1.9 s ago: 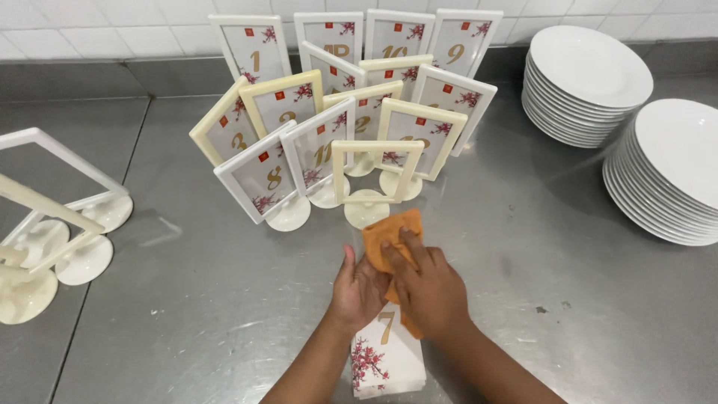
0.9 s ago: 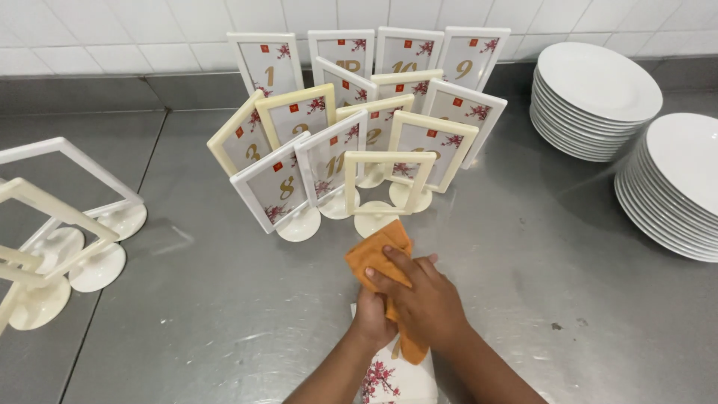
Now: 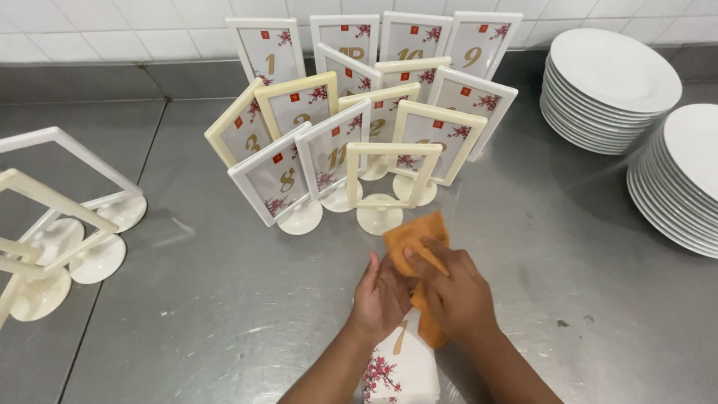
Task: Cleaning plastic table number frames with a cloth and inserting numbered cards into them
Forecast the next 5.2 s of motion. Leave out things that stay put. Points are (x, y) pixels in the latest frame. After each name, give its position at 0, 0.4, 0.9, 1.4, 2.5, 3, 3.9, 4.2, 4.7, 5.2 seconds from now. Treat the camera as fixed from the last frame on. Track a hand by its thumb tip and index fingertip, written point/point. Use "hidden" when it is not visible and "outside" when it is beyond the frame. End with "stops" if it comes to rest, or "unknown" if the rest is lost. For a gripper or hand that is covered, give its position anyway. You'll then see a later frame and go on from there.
orange cloth: (420, 256) (418, 259) (421, 266) (410, 272) (432, 266) (455, 264) (488, 268) (488, 268) (483, 265) (412, 265)
clear plastic sheet: (397, 281) (390, 281) (391, 280) (388, 276) (406, 284) (420, 290) (385, 269) (398, 274) (390, 275) (398, 287)
left hand: (373, 250)/(417, 236) (362, 250)/(412, 237) (356, 247)/(405, 230) (351, 244)/(397, 225) (378, 251)/(426, 243) (403, 262)/(435, 259) (378, 250)/(371, 218) (363, 263)/(408, 232) (350, 248)/(400, 228) (373, 254)/(425, 246)
right hand: (430, 276)/(411, 254) (425, 281)/(408, 256) (436, 292)/(413, 270) (428, 301)/(404, 285) (446, 285)/(426, 263) (464, 268)/(451, 242) (455, 271)/(466, 240) (383, 329)/(385, 278) (480, 273)/(471, 246) (410, 291)/(401, 274)

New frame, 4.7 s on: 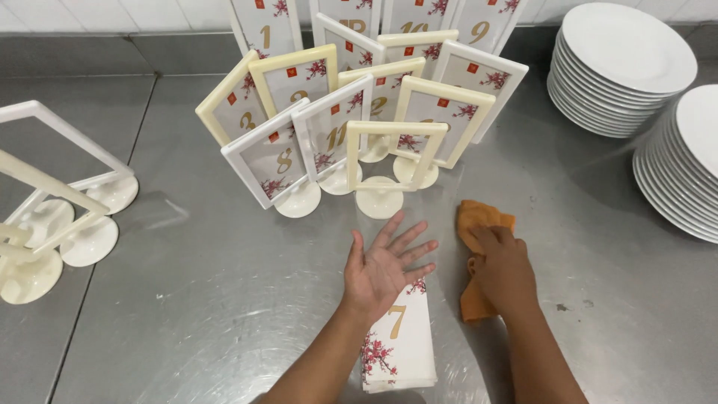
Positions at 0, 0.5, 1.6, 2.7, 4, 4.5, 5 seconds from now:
orange cloth: (485, 249) (415, 249) (444, 244) (425, 248) (401, 254) (433, 248) (459, 241)
clear plastic sheet: (390, 258) (398, 270) (415, 268) (399, 269) (382, 256) (392, 259) (424, 267)
left hand: (349, 230)/(401, 211) (373, 237)/(426, 230) (386, 246)/(440, 232) (372, 233)/(422, 224) (345, 226)/(387, 210) (359, 228)/(402, 209) (414, 255)/(425, 227)
right hand: (480, 257)/(473, 230) (410, 274)/(402, 258) (457, 259)/(432, 235) (438, 268)/(417, 245) (423, 277)/(398, 268) (448, 268)/(424, 243) (471, 250)/(454, 226)

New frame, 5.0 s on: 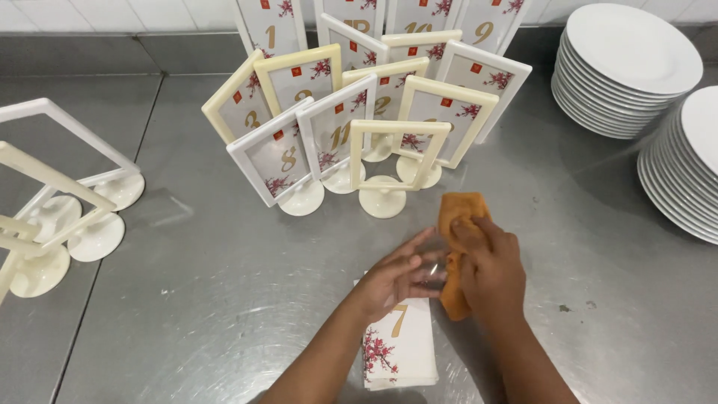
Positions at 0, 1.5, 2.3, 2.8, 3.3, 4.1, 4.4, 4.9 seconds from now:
clear plastic sheet: (426, 267) (491, 231) (515, 235) (521, 226) (517, 225) (489, 216) (442, 223) (448, 216)
empty cream plastic frame stand: (395, 162) (395, 162) (345, 226) (363, 242) (364, 240) (375, 238) stops
left hand: (417, 256)/(428, 228) (360, 190)/(344, 166) (289, 240)/(296, 223) (309, 250)/(321, 234) (312, 250)/(323, 234) (324, 251)/(332, 239) stops
right hand: (473, 251)/(457, 226) (478, 235)/(482, 227) (503, 228)/(510, 222) (502, 214)/(513, 204) (490, 216)/(498, 210) (471, 211)/(487, 201) (461, 208)/(509, 169) (468, 204)/(515, 176)

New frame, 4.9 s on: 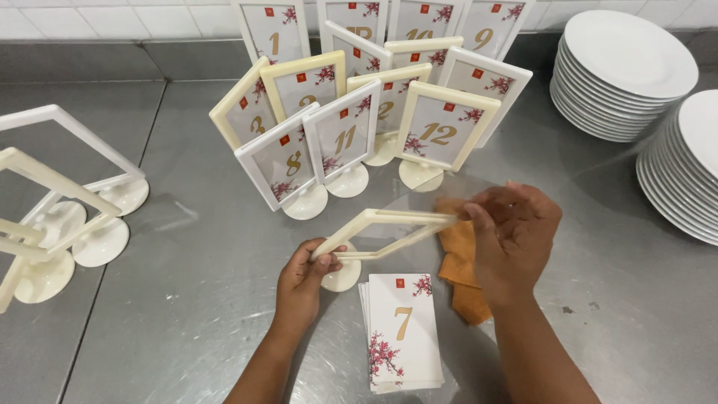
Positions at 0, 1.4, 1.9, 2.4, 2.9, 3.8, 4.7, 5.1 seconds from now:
orange cloth: (460, 260) (460, 260) (460, 260) (460, 260) (460, 260) (460, 260) (458, 248) (377, 271)
clear plastic sheet: (451, 219) (385, 200) (389, 208) (391, 170) (393, 155) stops
empty cream plastic frame stand: (377, 237) (385, 205) (388, 213) (390, 177) (392, 161) stops
number 7 card with pink blossoms: (404, 327) (404, 327) (404, 327) (404, 327) (404, 327) (402, 320) (386, 274) (393, 275)
left hand: (325, 253)/(330, 242) (356, 218)/(355, 213) (362, 229)/(350, 214) (356, 229)/(344, 200) (370, 222)/(353, 189) (372, 280)/(369, 272) (345, 249)/(403, 238) (357, 255)/(400, 249)
right hand: (471, 207)/(516, 180) (403, 217)/(405, 209) (403, 229)/(415, 213) (410, 222)/(423, 186) (409, 214)/(432, 176) (418, 280)/(422, 274) (452, 265)/(458, 233) (391, 310)/(377, 279)

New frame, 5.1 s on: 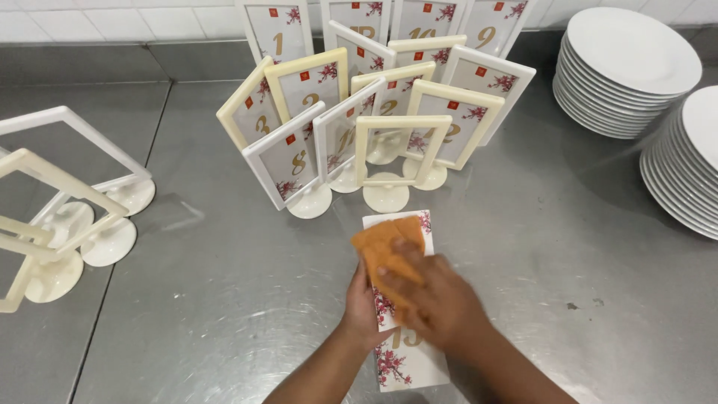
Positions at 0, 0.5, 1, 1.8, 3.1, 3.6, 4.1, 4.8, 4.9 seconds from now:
orange cloth: (390, 256) (393, 262) (397, 262) (392, 277) (427, 264) (424, 269) (432, 263) (435, 252) (409, 262)
number 7 card with pink blossoms: (399, 269) (411, 280) (405, 275) (403, 273) (396, 270) (383, 263) (400, 277) (411, 282) (419, 285)
left hand: (363, 251)/(406, 245) (371, 257)/(421, 251) (377, 260)/(426, 253) (359, 254)/(422, 254) (363, 253)/(414, 243) (347, 251)/(395, 234) (359, 258)/(422, 251) (385, 265)/(440, 260) (376, 263)/(431, 262)
right hand: (398, 305)/(383, 273) (410, 288)/(385, 274) (418, 292)/(392, 277) (411, 305)/(380, 288) (434, 292)/(413, 263) (433, 296)/(412, 270) (439, 287)/(420, 259) (448, 282)/(428, 246) (419, 292)/(398, 275)

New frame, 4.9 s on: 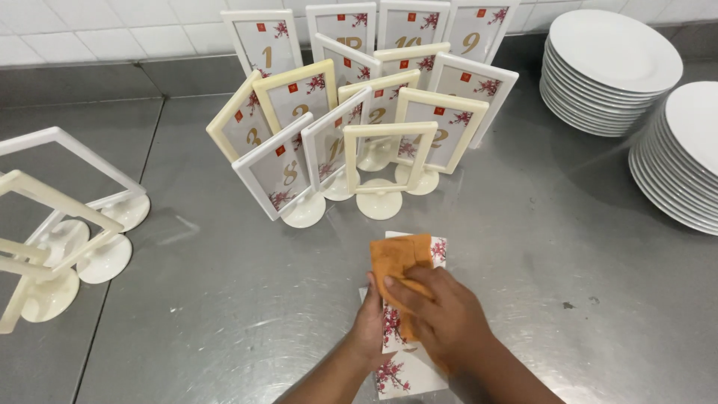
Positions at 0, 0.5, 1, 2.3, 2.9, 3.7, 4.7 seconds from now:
orange cloth: (402, 269) (410, 269) (398, 276) (394, 285) (422, 268) (459, 249) (462, 258)
number 7 card with pink blossoms: (413, 292) (417, 297) (404, 288) (387, 281) (396, 285) (398, 285) (377, 254)
left hand: (371, 272)/(425, 268) (416, 315)/(424, 281) (367, 266)/(416, 270) (352, 265)/(398, 258) (361, 267)/(417, 262) (373, 271)/(416, 263) (336, 257)/(378, 247)
right hand: (414, 298)/(391, 283) (421, 294)/(401, 278) (423, 308)/(397, 273) (412, 317)/(387, 299) (434, 304)/(414, 271) (459, 264)/(462, 232) (367, 339)/(360, 287)

